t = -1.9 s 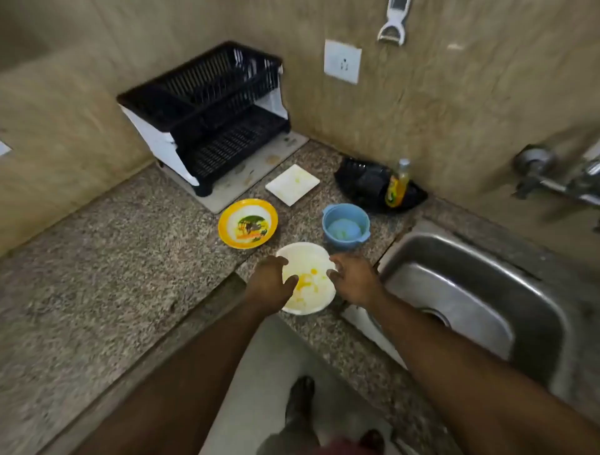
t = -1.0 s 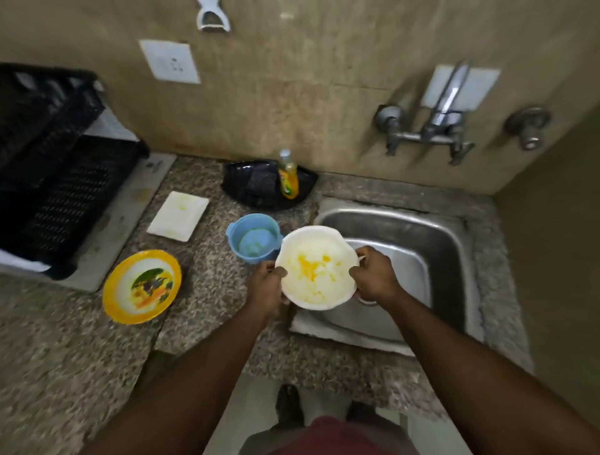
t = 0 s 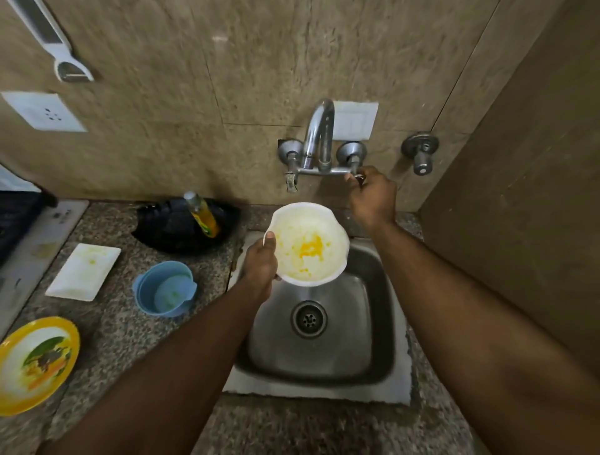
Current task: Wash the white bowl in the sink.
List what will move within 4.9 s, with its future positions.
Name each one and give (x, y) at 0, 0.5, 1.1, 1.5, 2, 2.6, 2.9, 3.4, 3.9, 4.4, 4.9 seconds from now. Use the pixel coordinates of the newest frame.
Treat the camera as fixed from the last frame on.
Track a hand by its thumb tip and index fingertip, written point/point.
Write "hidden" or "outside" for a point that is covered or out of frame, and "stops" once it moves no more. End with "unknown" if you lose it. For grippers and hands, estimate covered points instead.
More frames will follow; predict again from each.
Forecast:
white scalloped bowl: (307, 244) (300, 242) (302, 233) (287, 235) (298, 248) (290, 245) (300, 244) (308, 270) (300, 273) (301, 264) (293, 271)
left hand: (270, 232)/(280, 238) (266, 227)/(276, 236) (266, 219)/(276, 226) (253, 216)/(261, 234) (266, 229)/(268, 243) (256, 231)/(256, 239) (268, 234)/(272, 242) (290, 249)/(290, 253) (289, 243)/(286, 247) (274, 260)/(279, 247) (269, 249)/(275, 238)
right hand: (350, 172)/(355, 172) (353, 199)/(351, 214) (364, 174)/(364, 186) (292, 270)/(298, 257) (294, 265)/(312, 243) (284, 281)/(295, 273) (310, 257)/(321, 227) (313, 240)/(329, 232) (307, 238)/(329, 251) (328, 239)/(335, 255) (301, 247)/(314, 245)

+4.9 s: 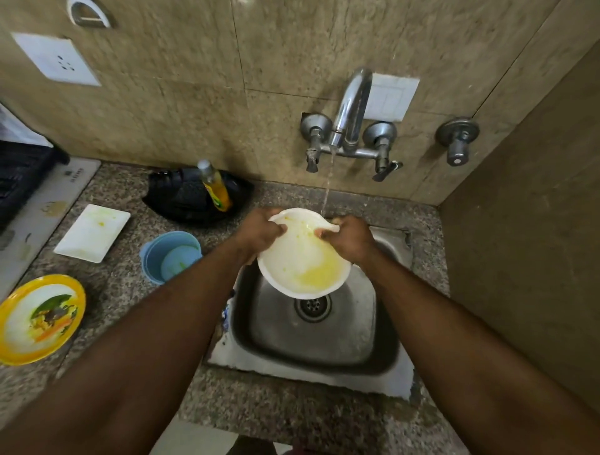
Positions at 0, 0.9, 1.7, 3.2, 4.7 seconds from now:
white scalloped bowl: (304, 254) (304, 255) (316, 233) (315, 229) (314, 241)
left hand: (281, 230)/(289, 219) (296, 234)/(283, 209) (349, 259)/(345, 236) (325, 253)/(341, 220) (289, 219)/(291, 228)
right hand: (315, 231)/(328, 230) (327, 252)/(324, 250) (347, 234)/(344, 231) (348, 240)/(340, 224) (340, 246)/(357, 212)

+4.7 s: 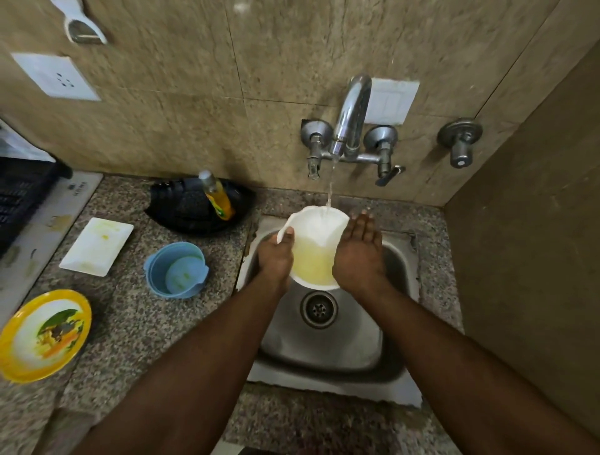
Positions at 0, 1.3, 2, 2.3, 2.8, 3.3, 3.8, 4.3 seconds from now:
white scalloped bowl: (318, 248) (313, 241) (313, 248) (337, 246) (335, 247) (336, 240) (331, 256) (319, 255)
left hand: (292, 227)/(294, 235) (284, 223)/(284, 224) (289, 244)/(281, 239) (329, 269)/(317, 239) (341, 254)/(319, 227) (336, 271)/(338, 261) (297, 268)/(292, 219) (294, 245)/(290, 235)
right hand: (344, 252)/(360, 218) (305, 264)/(323, 258) (339, 239)/(339, 234) (368, 244)/(371, 234) (368, 249)/(369, 235) (367, 249)/(369, 237) (352, 274)/(353, 262) (342, 247)/(353, 246)

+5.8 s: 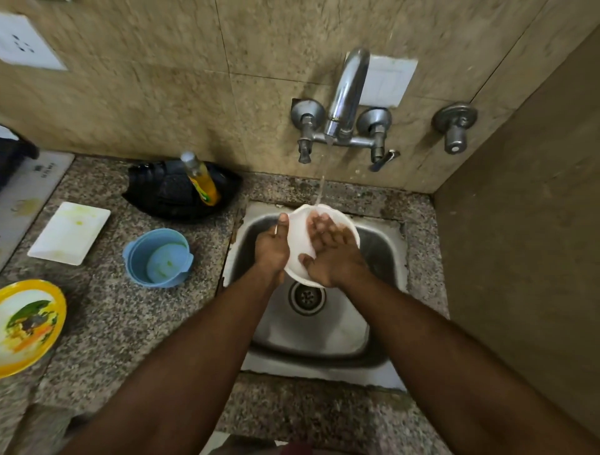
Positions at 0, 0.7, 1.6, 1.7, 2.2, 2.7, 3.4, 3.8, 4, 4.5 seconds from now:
white scalloped bowl: (315, 245) (305, 232) (304, 237) (302, 232) (307, 240) (326, 234) (331, 228) (322, 226) (314, 226) (299, 244)
left hand: (286, 212)/(297, 238) (268, 207)/(279, 212) (276, 215)/(281, 219) (273, 211)/(280, 216) (270, 218)/(278, 223) (328, 261)/(314, 237) (328, 256)/(316, 237) (318, 257)/(322, 256) (293, 249)/(290, 214) (275, 237)/(270, 228)
right hand: (301, 256)/(310, 221) (298, 285)/(285, 261) (303, 288)/(320, 248) (310, 279)/(328, 235) (330, 246)/(329, 235) (345, 250)/(346, 237) (352, 247)/(351, 236) (347, 246)/(346, 227) (337, 248)/(338, 231) (325, 261)/(344, 232)

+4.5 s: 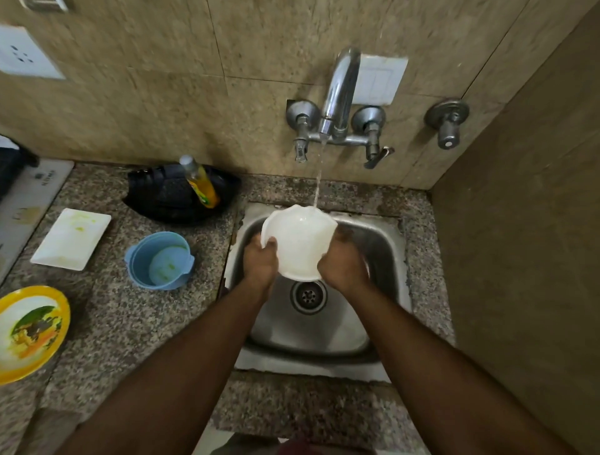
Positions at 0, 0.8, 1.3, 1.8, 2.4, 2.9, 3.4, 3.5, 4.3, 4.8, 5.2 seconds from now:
white scalloped bowl: (299, 242) (302, 250) (301, 261) (298, 243) (326, 206) (300, 220) (333, 224) (336, 218) (321, 232) (306, 231) (301, 230)
left hand: (274, 236)/(270, 227) (270, 231)/(279, 228) (272, 236)/(276, 246) (265, 230)/(263, 230) (296, 201)/(294, 202) (280, 191)/(270, 199) (299, 231)/(302, 233) (304, 227)/(310, 224) (300, 204)/(313, 211) (286, 210)/(298, 204) (293, 201)/(308, 208)
right hand: (325, 259)/(343, 229) (274, 269)/(271, 247) (291, 267)/(297, 236) (318, 262)/(339, 248) (352, 212)/(354, 190) (312, 243)/(310, 231) (361, 224)/(358, 204) (359, 221)/(361, 183) (308, 237)/(306, 207) (301, 218)/(297, 192) (305, 208)/(300, 186)

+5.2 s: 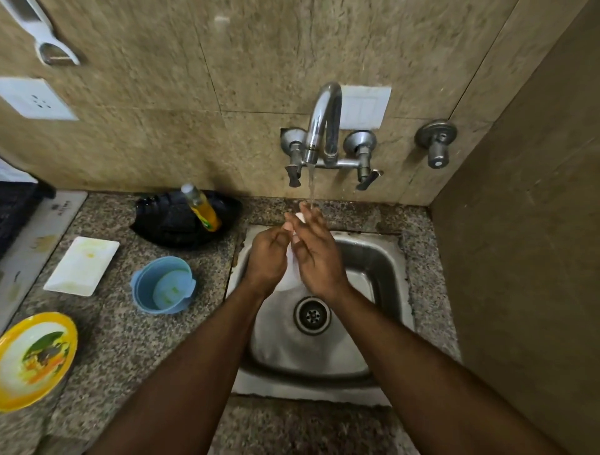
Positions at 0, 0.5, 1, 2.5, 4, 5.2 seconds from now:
white scalloped bowl: (295, 253) (304, 249) (305, 270) (303, 248) (324, 248) (314, 250)
left hand: (287, 225)/(302, 231) (287, 227)/(301, 229) (289, 228)/(301, 238) (267, 203)/(272, 220) (306, 218)/(313, 215) (316, 211)/(322, 222)
right hand: (298, 232)/(293, 210) (312, 213)/(313, 203) (303, 218)/(299, 223) (324, 227)/(316, 228) (313, 236)/(313, 227) (305, 260)/(307, 228)

